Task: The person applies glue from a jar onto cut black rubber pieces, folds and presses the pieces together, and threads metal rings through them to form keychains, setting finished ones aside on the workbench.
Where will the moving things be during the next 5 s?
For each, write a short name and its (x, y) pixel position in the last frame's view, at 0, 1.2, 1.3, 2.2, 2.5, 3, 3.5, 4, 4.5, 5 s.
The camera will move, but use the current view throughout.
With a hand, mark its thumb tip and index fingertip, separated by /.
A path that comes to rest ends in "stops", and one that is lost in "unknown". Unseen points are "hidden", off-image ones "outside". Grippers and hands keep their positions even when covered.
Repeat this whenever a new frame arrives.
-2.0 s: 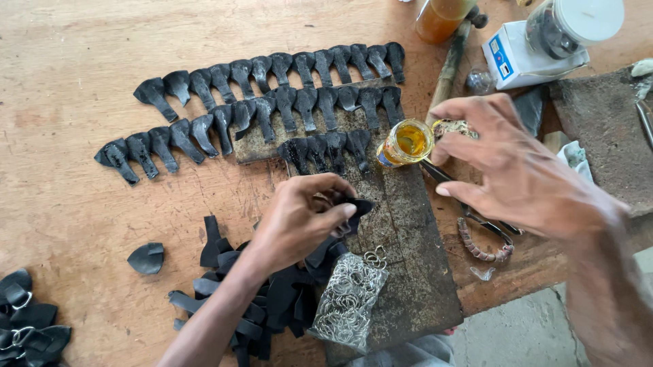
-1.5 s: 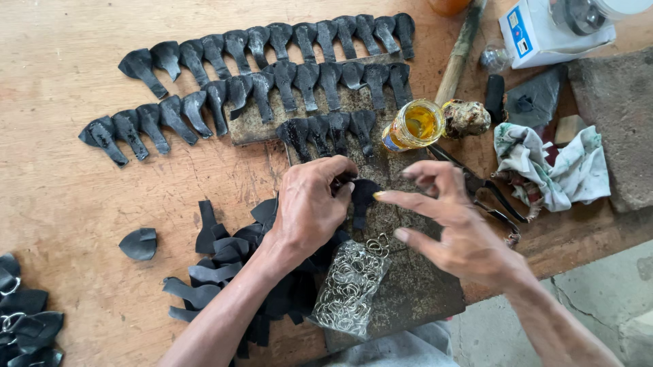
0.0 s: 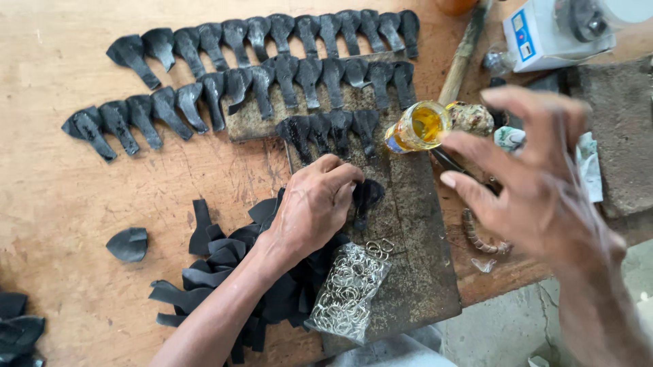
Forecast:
black rubber tab: (366, 199) (371, 199) (372, 199) (370, 198) (370, 199) (370, 200) (370, 197) (371, 198) (338, 188) (274, 140)
left hand: (348, 187)/(358, 177) (347, 198)/(361, 184) (352, 198)/(362, 184) (356, 191)/(363, 160) (356, 190)/(356, 154) (355, 189)/(354, 156) (354, 192)/(356, 159) (353, 190)/(357, 166) (316, 182)/(318, 158) (256, 133)/(247, 115)
right hand: (445, 189)/(446, 151) (399, 240)/(380, 209) (395, 243)/(371, 214) (433, 228)/(372, 213) (434, 213)/(376, 194) (432, 205)/(373, 186) (431, 219)/(372, 198) (434, 216)/(373, 201) (426, 224)/(398, 215) (409, 229)/(383, 215)

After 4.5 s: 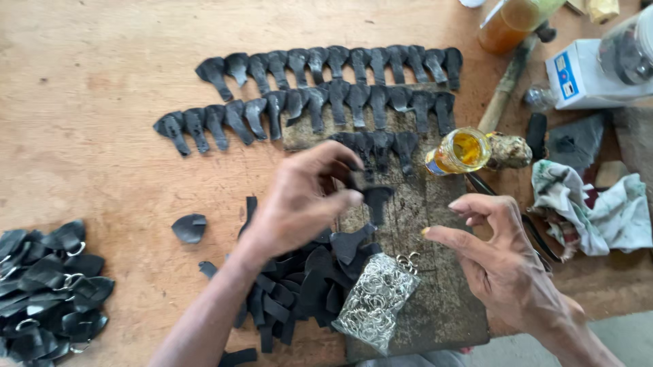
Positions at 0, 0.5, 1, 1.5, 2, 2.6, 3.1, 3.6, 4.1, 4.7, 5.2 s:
small glass glue jar: (458, 153) (458, 153) (458, 153) (458, 153) (458, 153) (449, 161) (451, 198) (430, 206) (390, 236) (372, 216) (370, 237)
glue-encrusted yellow jar lid: (508, 151) (508, 151) (508, 151) (508, 151) (508, 151) (507, 152) (502, 171) (460, 188) (400, 213) (380, 192) (389, 223)
black rubber tab: (375, 200) (319, 154) stops
pile of loose black rubber tabs: (291, 282) (291, 282) (291, 282) (277, 274) (274, 274) (273, 266) stops
left hand: (353, 195)/(358, 173) (303, 147)/(297, 130) (315, 164)/(314, 160) (365, 259)/(382, 234) (352, 254)/(357, 236) (452, 180)/(452, 131) (464, 233)/(471, 196) (438, 235)/(430, 195) (414, 268)/(402, 200) (381, 237)/(369, 194) (371, 258)/(380, 211)
right hand: (456, 248)/(429, 235) (438, 252)/(414, 234) (437, 254)/(413, 233) (424, 252)/(409, 226) (431, 254)/(423, 220) (490, 165)/(512, 114) (512, 197)/(511, 116) (466, 196)/(475, 131) (399, 263)/(399, 185) (412, 213)/(394, 201) (426, 225)/(414, 229)

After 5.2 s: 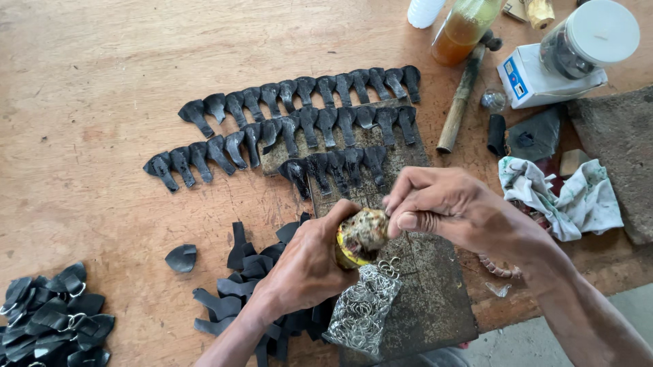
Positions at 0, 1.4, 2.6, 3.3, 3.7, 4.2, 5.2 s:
small glass glue jar: (353, 248) (356, 233) (473, 168) (475, 163) stops
glue-encrusted yellow jar lid: (364, 232) (364, 206) (494, 161) (505, 151) stops
plastic bag of metal rings: (361, 310) (361, 310) (361, 310) (367, 303) (378, 294) (377, 293) (374, 270)
bunch of glued black rubber tabs: (301, 95) (301, 95) (301, 95) (301, 95) (301, 95) (301, 95) (288, 99)
left hand: (359, 269)/(362, 222) (387, 261)/(382, 191) (443, 192)/(444, 134) (377, 325)/(365, 270) (393, 295)/(376, 251) (395, 273)/(378, 232) (367, 118)/(376, 77)
right hand: (402, 230)/(392, 235) (376, 259)/(369, 231) (466, 185)/(535, 129) (433, 262)/(429, 240) (399, 266)/(380, 235) (414, 195)/(406, 169) (374, 68)/(378, 51)

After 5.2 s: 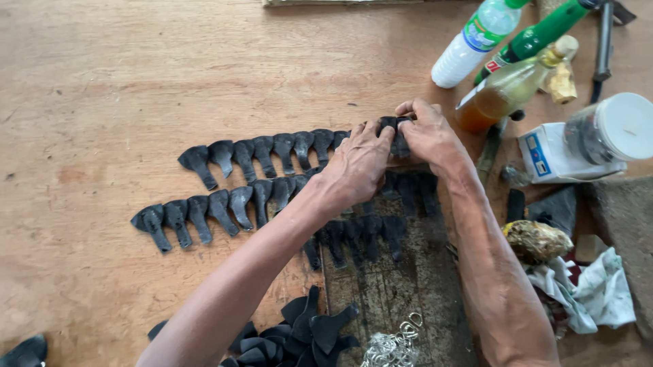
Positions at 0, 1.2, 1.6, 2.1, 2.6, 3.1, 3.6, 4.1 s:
plastic bag of metal rings: (390, 352) (390, 352) (390, 352) (390, 352) (390, 352) outside outside outside
bunch of glued black rubber tabs: (301, 149) (206, 146) (203, 146) (213, 135) (285, 145) (416, 267) (412, 282) (395, 295)
pile of loose black rubber tabs: (288, 342) (288, 342) (288, 342) (288, 342) (288, 342) (288, 342) (288, 342) outside
left hand: (378, 168)/(391, 127) (212, 151)/(191, 110) (198, 131)/(190, 119) (200, 156)/(189, 120) (362, 322)/(376, 297) (357, 357)/(365, 312) outside/(431, 335) (338, 349)/(332, 304)
right hand: (390, 117)/(394, 99) (188, 149)/(171, 105) (163, 157)/(170, 96) (169, 128)/(181, 81) (305, 119)/(318, 100) (400, 248)/(397, 201) (393, 286)/(389, 231) (380, 310)/(366, 257)

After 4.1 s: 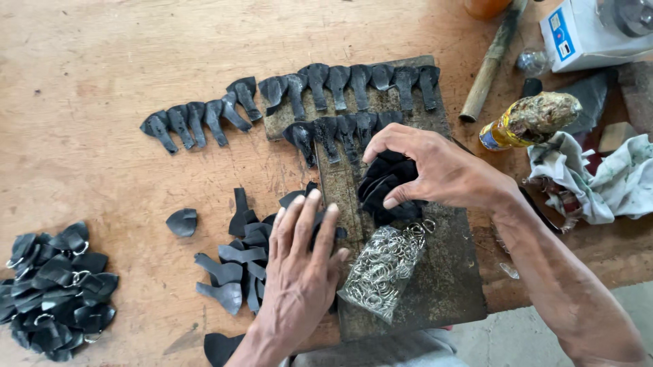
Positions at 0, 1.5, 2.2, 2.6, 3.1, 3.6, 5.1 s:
plastic bag of metal rings: (382, 271) (382, 271) (382, 271) (401, 266) (393, 281) (383, 283) (383, 283)
bunch of glued black rubber tabs: (391, 188) (383, 202) (360, 210) (361, 217) (366, 227) (389, 220) (377, 232)
pile of loose black rubber tabs: (267, 260) (293, 256) (257, 261) stops
small metal ring: hidden hidden hidden hidden hidden (424, 226) (405, 212)
left hand: (343, 251)/(335, 210) (284, 287)/(235, 254) (354, 213)/(344, 183) (400, 300)/(398, 257) (385, 285)/(384, 265) (369, 243)/(373, 205) (363, 205)/(361, 198)
right hand: (382, 214)/(368, 164) (387, 196)/(367, 181) (359, 216)/(345, 186) (351, 217)/(336, 188) (364, 210)/(341, 189) (428, 226)/(429, 210) (406, 226)/(403, 209)

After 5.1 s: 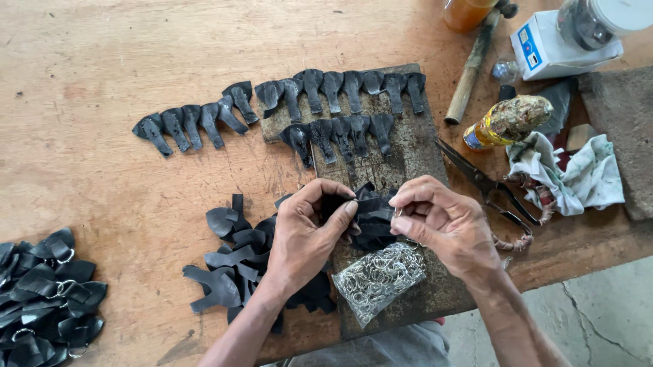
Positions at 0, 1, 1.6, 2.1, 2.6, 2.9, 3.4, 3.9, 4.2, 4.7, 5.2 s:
black rubber tab: (345, 207) (349, 209) (353, 215) (355, 216) (358, 213) (362, 213) (363, 218) (364, 218) (364, 219) (375, 203) (374, 194)
small metal ring: (397, 211) (377, 206) (373, 208) (381, 207) (381, 208) (377, 212) (379, 214) (378, 215) (376, 215) (382, 206) (379, 193)
left hand: (358, 205)/(355, 198) (358, 212)/(362, 201) (358, 217)/(365, 205) (371, 226)/(372, 205) (369, 221)/(374, 203) (372, 223)/(385, 194) (381, 228)/(382, 205) (379, 231)/(380, 206) (375, 231)/(373, 207) (371, 215)/(376, 185) (386, 225)/(365, 191)
right hand: (398, 224)/(396, 208) (378, 219)/(374, 198) (380, 220)/(375, 201) (387, 221)/(382, 198) (381, 222)/(379, 195) (388, 212)/(386, 182) (392, 209)/(388, 174) (396, 212)/(392, 181) (396, 210)/(391, 179) (402, 205)/(385, 185) (387, 199)/(384, 188)

